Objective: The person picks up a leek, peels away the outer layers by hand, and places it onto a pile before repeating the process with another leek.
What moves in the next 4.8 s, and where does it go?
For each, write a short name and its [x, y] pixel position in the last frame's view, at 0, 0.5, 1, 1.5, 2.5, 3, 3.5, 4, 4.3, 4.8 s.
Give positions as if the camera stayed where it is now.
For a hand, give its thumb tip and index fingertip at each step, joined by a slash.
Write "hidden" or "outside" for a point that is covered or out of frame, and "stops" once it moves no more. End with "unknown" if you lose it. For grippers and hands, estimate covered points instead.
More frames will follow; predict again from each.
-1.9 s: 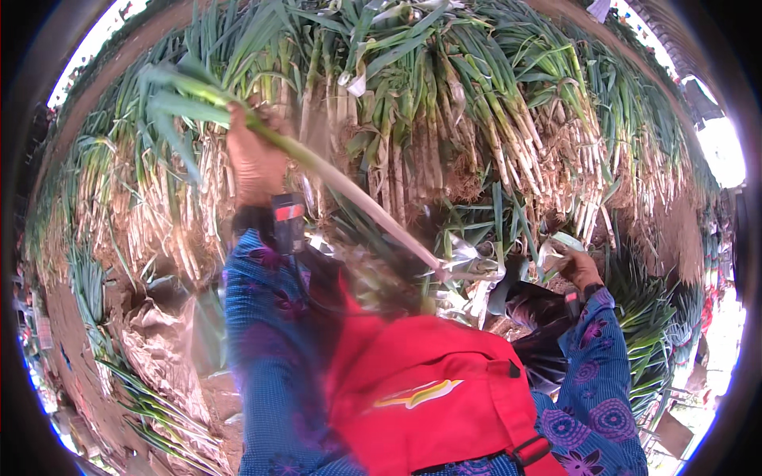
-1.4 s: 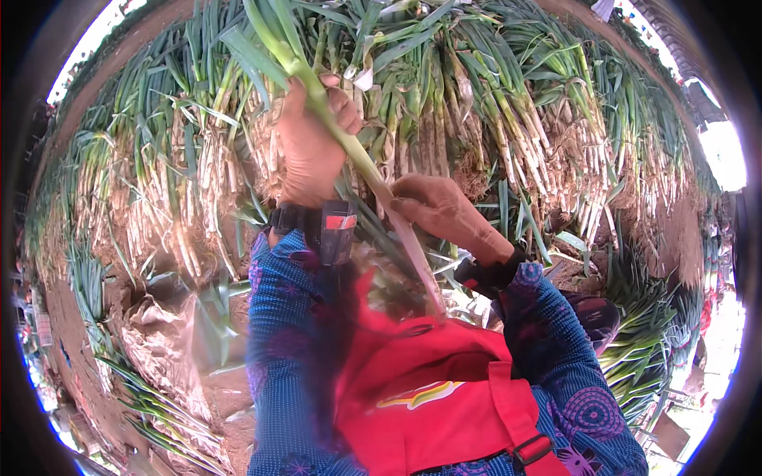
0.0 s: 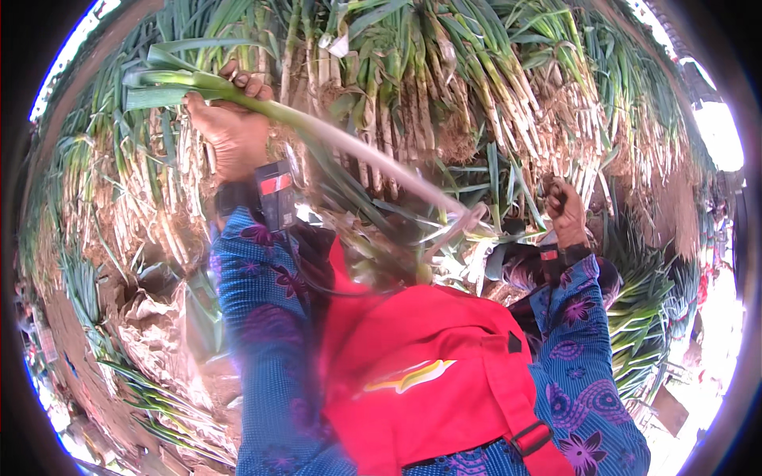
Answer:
leek with long green leaves and white stalk: [286, 115] [352, 106] [357, 101] [357, 103] [359, 92] [357, 78] [379, 92] [366, 88] [370, 103] [370, 98]
left hand: [188, 93]/[237, 65] [277, 46]/[296, 47] [319, 44]/[310, 46] [329, 47]/[319, 50] [339, 50]/[324, 47] [320, 47]/[339, 50] [348, 56]/[361, 58] [329, 49]/[345, 48] [325, 51]/[340, 49] [338, 52]/[345, 52]
right hand: [558, 179]/[556, 184] [435, 162]/[426, 155] [416, 154]/[425, 147] [417, 157]/[421, 155] [409, 109]/[410, 106] [399, 125]/[398, 117] [416, 134]/[411, 128] [416, 126]/[400, 119] [418, 139]/[396, 132] [414, 148]/[392, 133]

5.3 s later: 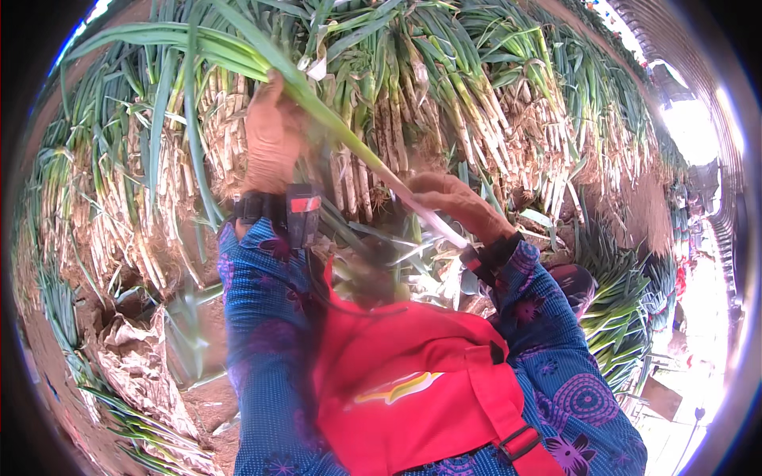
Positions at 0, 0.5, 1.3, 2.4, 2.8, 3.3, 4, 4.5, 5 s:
leek with long green leaves and white stalk: [343, 133] [307, 147] [306, 116] [351, 130] [366, 116] [338, 110] [63, 269] [105, 412] hidden
left hand: [275, 68]/[292, 72] [232, 86]/[253, 77] [261, 94]/[293, 102] [340, 100]/[356, 115] [416, 162]/[425, 172] [360, 121]/[363, 128] [66, 253]/[75, 243] [73, 349]/[74, 350] [194, 146]/[212, 127]
right hand: [420, 200]/[405, 193] [429, 247]/[419, 244] [396, 234]/[385, 227] [442, 244]/[416, 247] [451, 225]/[426, 231] [416, 220]/[400, 206] [353, 174]/[354, 178] [407, 141]/[408, 146] [413, 202]/[407, 195]

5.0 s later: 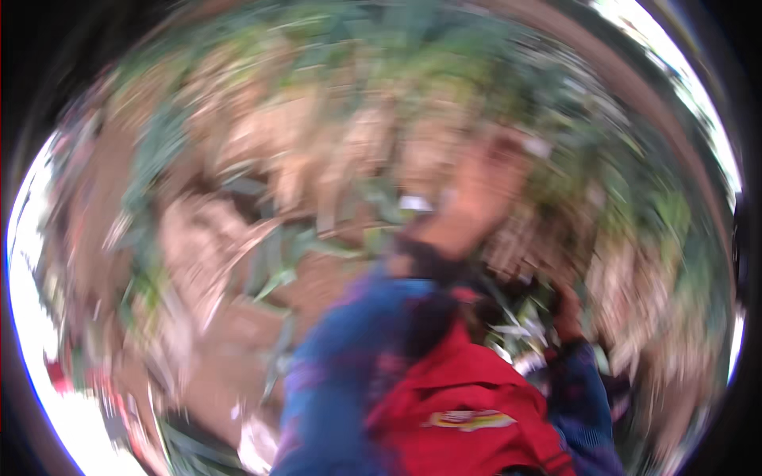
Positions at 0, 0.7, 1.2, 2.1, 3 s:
leek with dirty brownish stalk: hidden [571, 225] [581, 217] [604, 283] [608, 351]
left hand: [493, 146]/[510, 146] [549, 164]/[548, 162] [553, 177]/[553, 177] [563, 249]/[560, 249] [609, 324]/[606, 324]
right hand: [550, 297]/[550, 289] [554, 269]/[552, 266] [558, 269]/[556, 260] [587, 383]/[574, 379] [566, 447]/[584, 440]

